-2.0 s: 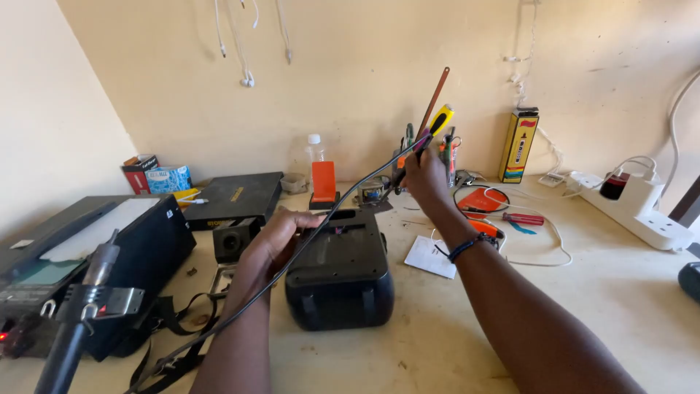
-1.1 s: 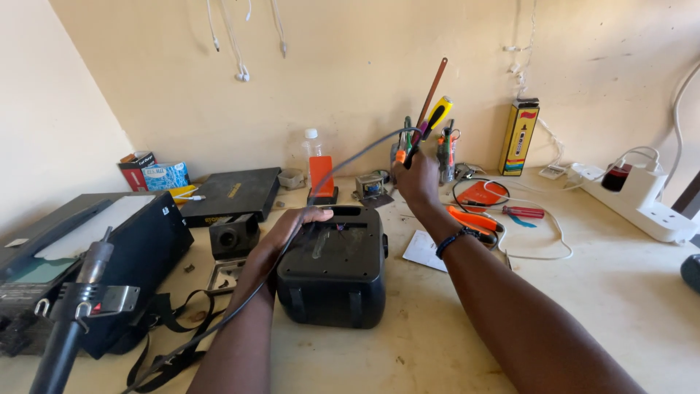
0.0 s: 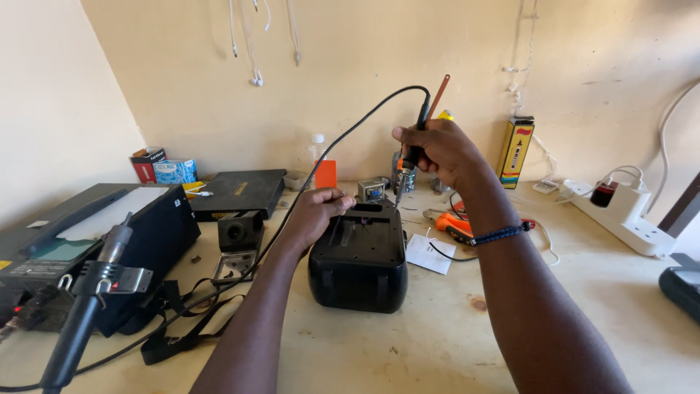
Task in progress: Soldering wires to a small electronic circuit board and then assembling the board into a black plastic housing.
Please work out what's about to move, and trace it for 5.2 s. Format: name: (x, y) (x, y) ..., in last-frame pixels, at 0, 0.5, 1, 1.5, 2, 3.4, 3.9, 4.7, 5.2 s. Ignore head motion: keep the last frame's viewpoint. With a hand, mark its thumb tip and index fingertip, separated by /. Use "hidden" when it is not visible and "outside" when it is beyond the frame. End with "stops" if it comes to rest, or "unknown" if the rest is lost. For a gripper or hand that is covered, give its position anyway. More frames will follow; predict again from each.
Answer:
black soldering iron: (415, 148) (415, 150) (418, 147) (406, 148) (400, 154) (395, 157) (396, 156) (403, 152) (403, 153)
left hand: (356, 201)/(354, 201) (357, 194)/(360, 200) (352, 201)/(349, 217) (355, 206)/(357, 207) (360, 213)/(360, 218) (365, 213)/(359, 221) (363, 213)/(356, 221) (367, 217)/(368, 213) (363, 212)/(370, 206)
right hand: (394, 132)/(404, 146) (395, 136)/(404, 142) (397, 136)/(406, 140) (393, 127)/(403, 136) (383, 146)/(393, 145) (381, 152)/(388, 151) (381, 150)/(388, 149) (389, 146)/(396, 145) (389, 147)/(396, 146)

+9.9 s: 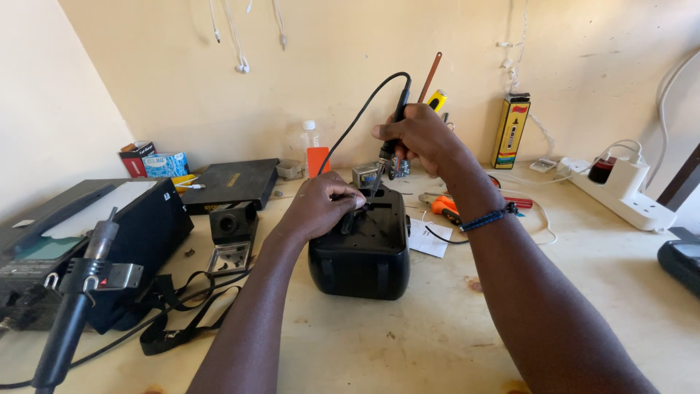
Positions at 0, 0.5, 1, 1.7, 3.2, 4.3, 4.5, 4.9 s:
black soldering iron: (393, 137) (392, 138) (392, 137) (391, 115) (351, 116) (205, 216) stops
long black heat-shrink tubing: (445, 240) (445, 240) (445, 240) (445, 240) (445, 240) (445, 240) (445, 240) (427, 213)
left hand: (360, 204)/(363, 196) (360, 205)/(365, 198) (358, 200)/(364, 194) (338, 186)/(339, 189) (294, 190)/(306, 197) (287, 230)/(290, 235) (291, 224)/(291, 226) (309, 201)/(307, 212)
right hand: (378, 133)/(383, 130) (379, 134)/(383, 131) (379, 133)/(383, 131) (373, 114)/(382, 107) (348, 110)/(350, 108) (333, 162)/(323, 151) (417, 196)/(397, 192) (416, 190)/(406, 185)

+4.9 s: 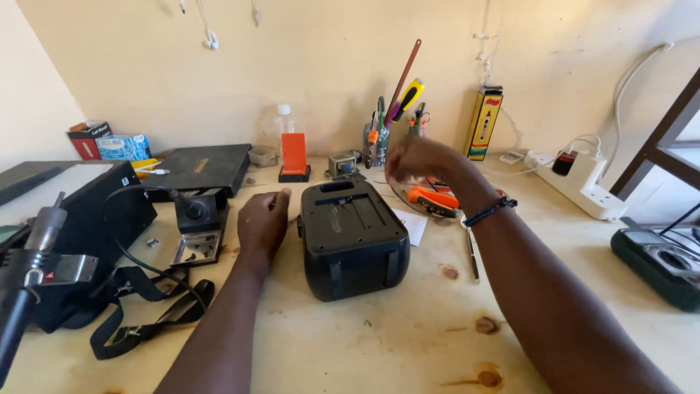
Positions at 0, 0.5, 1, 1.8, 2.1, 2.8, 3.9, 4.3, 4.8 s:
orange-handled cutting pliers: (431, 199) (431, 199) (431, 199) (436, 196) (419, 202) (405, 192) (477, 68) (366, 126) (364, 145)
long black heat-shrink tubing: (407, 204) (414, 183) (366, 175) (389, 190) (403, 177) (385, 170) (388, 168) (340, 131) (333, 126)
short thin white wire: hidden hidden (321, 136) (338, 150) (335, 148) (331, 145) (314, 139) (297, 129) (304, 122)
left hand: (289, 193)/(286, 204) (354, 146)/(355, 143) (330, 145)/(331, 146) (347, 164)/(347, 160) (344, 161)/(345, 158) (342, 158)/(340, 154) (322, 144)/(323, 140) (305, 133)/(311, 130) (313, 130)/(316, 120)
right hand: (396, 182)/(386, 177) (347, 140)/(339, 133) (388, 202)/(373, 195) (416, 225)/(408, 203) (430, 219)/(413, 200) (404, 211)/(403, 192) (471, 70)/(454, 68) (372, 152)/(372, 140) (365, 166)/(369, 160)

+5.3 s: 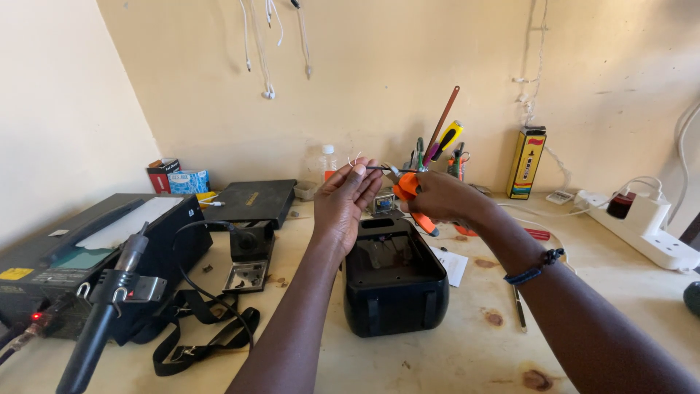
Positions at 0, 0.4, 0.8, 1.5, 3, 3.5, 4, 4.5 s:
orange-handled cutting pliers: (408, 187) (409, 186) (409, 187) (416, 187) (552, 240) stops
long black heat-shrink tubing: (402, 170) (403, 168) (408, 170) hidden (472, 211) stops
short thin white wire: (353, 161) (357, 161) (359, 163) (364, 164) (364, 180) (376, 182) (364, 188) (368, 181)
left hand: (362, 168)/(364, 158) (367, 170)/(369, 161) (369, 171)/(369, 162) (373, 173)/(376, 164) (361, 188)/(366, 183) (374, 193)/(368, 185) (361, 184)/(360, 179) (369, 187)/(364, 177)
right hand: (402, 203)/(409, 199) (400, 201)/(406, 198) (395, 208)/(405, 202) (399, 213)/(402, 187) (491, 172)/(477, 163) (380, 187)/(373, 175) (384, 190)/(380, 182) (379, 195)/(374, 192)

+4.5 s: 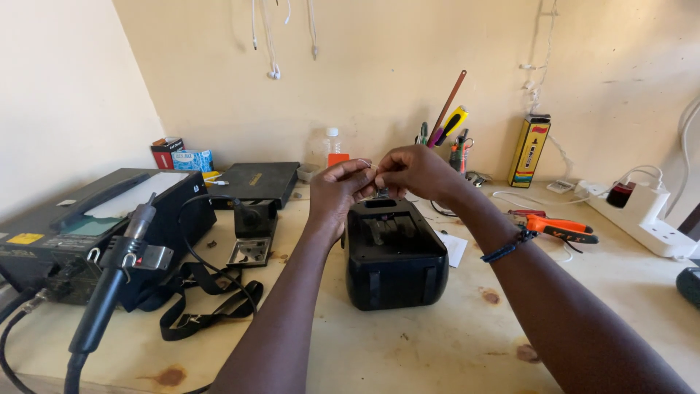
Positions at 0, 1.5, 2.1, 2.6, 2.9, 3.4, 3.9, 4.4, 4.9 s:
short thin white wire: (372, 166) (375, 171) (377, 169) (376, 177) (371, 172) (377, 178) (382, 174) (387, 173) (383, 179)
short black heat-shrink piece: hidden hidden hidden (368, 162) (365, 165) (356, 170) (373, 169) (376, 167) (373, 173)
right hand: (382, 180)/(377, 177) (382, 174)/(379, 169) (383, 173)/(379, 171) (378, 172)/(376, 170) (378, 174)/(376, 171) (380, 173)/(376, 174) (390, 170)/(384, 165) (470, 175)/(472, 176) (395, 175)/(385, 171)

